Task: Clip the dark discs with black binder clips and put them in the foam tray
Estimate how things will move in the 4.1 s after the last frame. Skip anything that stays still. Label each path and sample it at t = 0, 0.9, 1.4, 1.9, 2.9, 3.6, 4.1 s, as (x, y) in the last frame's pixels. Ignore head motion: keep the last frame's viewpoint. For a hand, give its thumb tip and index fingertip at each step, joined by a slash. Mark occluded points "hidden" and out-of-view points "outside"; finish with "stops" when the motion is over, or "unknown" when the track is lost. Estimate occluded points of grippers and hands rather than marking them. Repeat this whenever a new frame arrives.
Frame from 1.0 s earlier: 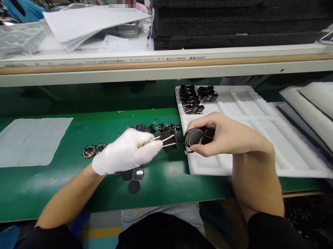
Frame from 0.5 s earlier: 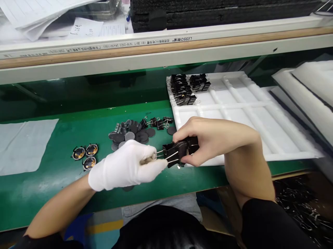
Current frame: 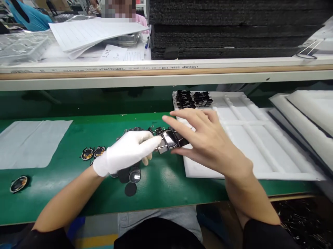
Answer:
dark disc assembly with binder clip: (177, 138) (213, 111) (212, 105) (212, 104) (210, 106) stops
black binder clip: (169, 140) (203, 113) hidden hidden hidden hidden hidden
round watch case with orange interior: (100, 163) (100, 163) (100, 163) (100, 163) (99, 166) (106, 166) (115, 143)
left hand: (162, 137)/(153, 152) (158, 146)/(155, 142) (156, 145)/(155, 141) (138, 133)/(135, 128) (104, 167)/(99, 157) (110, 173)/(109, 159) (112, 140)/(111, 135)
right hand: (175, 142)/(166, 124) (206, 116)/(204, 112) (207, 106)/(207, 103) (209, 107)/(215, 95) (146, 155)/(140, 147) (133, 151)/(136, 151) (153, 138)/(147, 141)

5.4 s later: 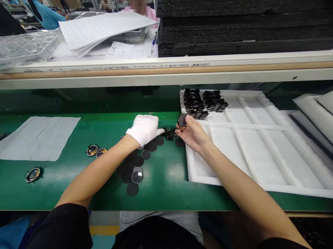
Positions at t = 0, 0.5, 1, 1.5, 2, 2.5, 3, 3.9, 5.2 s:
round watch case with orange interior: (182, 122) (171, 133) (169, 140) (176, 130) (181, 127) (200, 117) (168, 144) (174, 132) (169, 140)
dark disc: (183, 120) (171, 132) (169, 138) (176, 130) (180, 127) (194, 116) (167, 142) (174, 131) (170, 136)
black binder clip: hidden (166, 126) (164, 133) (167, 131) (173, 127) (202, 110) (174, 136) (181, 126) (177, 137)
left hand: (162, 130)/(153, 127) (160, 118)/(161, 116) (165, 140)/(148, 146) (164, 137)/(155, 148) (164, 130)/(160, 143) (174, 131)/(169, 133) (154, 125)/(153, 135) (162, 140)/(151, 150) (162, 136)/(160, 142)
right hand: (185, 115)/(184, 119) (173, 131)/(170, 128) (167, 143)/(166, 139) (176, 128)/(174, 126) (179, 124)/(177, 120) (195, 115)/(196, 113) (168, 144)/(166, 134) (174, 128)/(177, 128) (164, 141)/(165, 136)

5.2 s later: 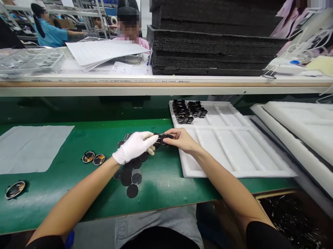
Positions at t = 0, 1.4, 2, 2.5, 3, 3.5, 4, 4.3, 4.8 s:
round watch case with orange interior: (165, 138) (206, 116) hidden hidden hidden hidden hidden hidden hidden
dark disc: (165, 137) (206, 115) hidden hidden hidden hidden hidden hidden hidden
black binder clip: (171, 137) (209, 116) hidden hidden hidden hidden hidden hidden hidden
black binder clip: (159, 139) (200, 117) hidden hidden hidden hidden hidden hidden hidden
round watch case with orange interior: (99, 159) (99, 159) (99, 159) (99, 159) (102, 159) (131, 147) (161, 144) (162, 142) (170, 134)
dark disc: (173, 144) (173, 144) (173, 144) (173, 144) (173, 146) (163, 144) (164, 141) (162, 140) (170, 133)
left hand: (159, 136)/(157, 142) (130, 152)/(133, 143) (111, 150)/(95, 159) (82, 165)/(76, 175) (105, 165)/(103, 155) (133, 151)/(130, 142) (164, 146)/(159, 138) (164, 145)/(158, 137) (162, 138)/(157, 130)
right hand: (161, 141)/(161, 137) (202, 117)/(202, 115) (194, 122)/(192, 116) (170, 148)/(167, 142) (172, 147)/(170, 145) (162, 143)/(160, 141) (165, 141)/(164, 135) (170, 142)/(164, 141) (169, 133)/(168, 130)

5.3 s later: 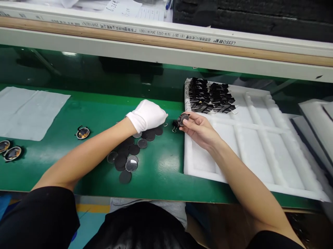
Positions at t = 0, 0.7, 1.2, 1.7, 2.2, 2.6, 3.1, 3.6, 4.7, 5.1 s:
round watch case with orange interior: (184, 121) (174, 132) (182, 121) (184, 121) (186, 118) (192, 116) (191, 117) (175, 135) (181, 132) (180, 132)
dark disc: (184, 120) (174, 131) (182, 119) (184, 120) (187, 117) (192, 114) (191, 115) (175, 133) (181, 131) (180, 131)
black binder clip: (162, 124) (169, 129) (166, 117) (173, 123) (179, 121) (191, 124) (187, 123) (169, 139) (188, 131) (186, 131)
black binder clip: (175, 124) (175, 124) (175, 124) (175, 124) (175, 124) (175, 124) (175, 108) (166, 126) (170, 132) (169, 131)
left hand: (165, 115)/(155, 120) (171, 137)/(146, 138) (162, 123)/(144, 128) (164, 128)/(152, 137) (163, 121)/(154, 132) (162, 138)/(153, 127) (175, 104)/(167, 110) (160, 129)/(146, 131) (167, 134)/(154, 143) (168, 135)/(155, 139)
right hand: (183, 120)/(182, 115) (173, 141)/(170, 132) (183, 121)/(182, 114) (183, 121)/(180, 116) (186, 116)/(182, 113) (192, 111)/(191, 108) (191, 116)/(191, 109) (172, 137)/(169, 129) (179, 133)/(177, 127) (177, 133)/(178, 123)

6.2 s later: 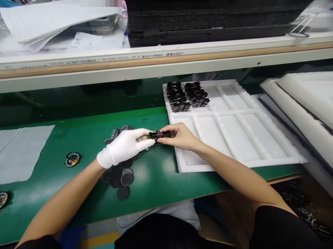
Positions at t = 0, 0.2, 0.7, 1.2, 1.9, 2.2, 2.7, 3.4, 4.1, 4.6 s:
round watch case with orange interior: (162, 136) (180, 118) (210, 103) (207, 103) hidden hidden hidden hidden hidden hidden
dark disc: (162, 134) (180, 116) (210, 102) (207, 102) hidden hidden hidden hidden hidden hidden
black binder clip: (169, 134) (188, 116) hidden hidden hidden hidden hidden hidden hidden hidden
black binder clip: (154, 136) (173, 120) hidden hidden hidden hidden hidden hidden hidden hidden
white foam tray: (224, 120) (224, 120) (224, 120) (224, 120) (231, 128) (234, 127) (235, 126) (252, 139) (249, 136) (249, 136)
pile of dark discs: (121, 168) (121, 168) (121, 168) (121, 168) (121, 168) (121, 168) (121, 168) (121, 168) (127, 154) (145, 152)
left hand: (155, 141)/(154, 134) (151, 135)/(151, 126) (153, 139)/(154, 135) (173, 155)/(175, 145) (200, 171)/(192, 160) (199, 169)/(193, 159) (201, 169)/(194, 158) (211, 194)/(207, 173) (120, 155)/(113, 136) (144, 135)/(150, 132)
right hand: (157, 142)/(155, 137) (178, 124)/(178, 116) (203, 106)/(203, 102) (204, 105)/(202, 101) (204, 105)/(205, 96) (208, 104)/(208, 97) (210, 103)/(210, 96) (207, 131)/(219, 116) (131, 191)/(139, 158) (130, 177)/(146, 147)

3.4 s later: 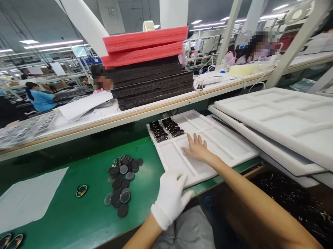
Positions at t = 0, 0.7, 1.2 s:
pile of dark discs: (123, 181) (126, 176) (140, 173)
left hand: (191, 194)/(186, 178) (120, 177)/(115, 163) (136, 158)/(142, 156)
right hand: (182, 147)/(188, 135) (130, 212)/(133, 175) (129, 198)/(139, 168)

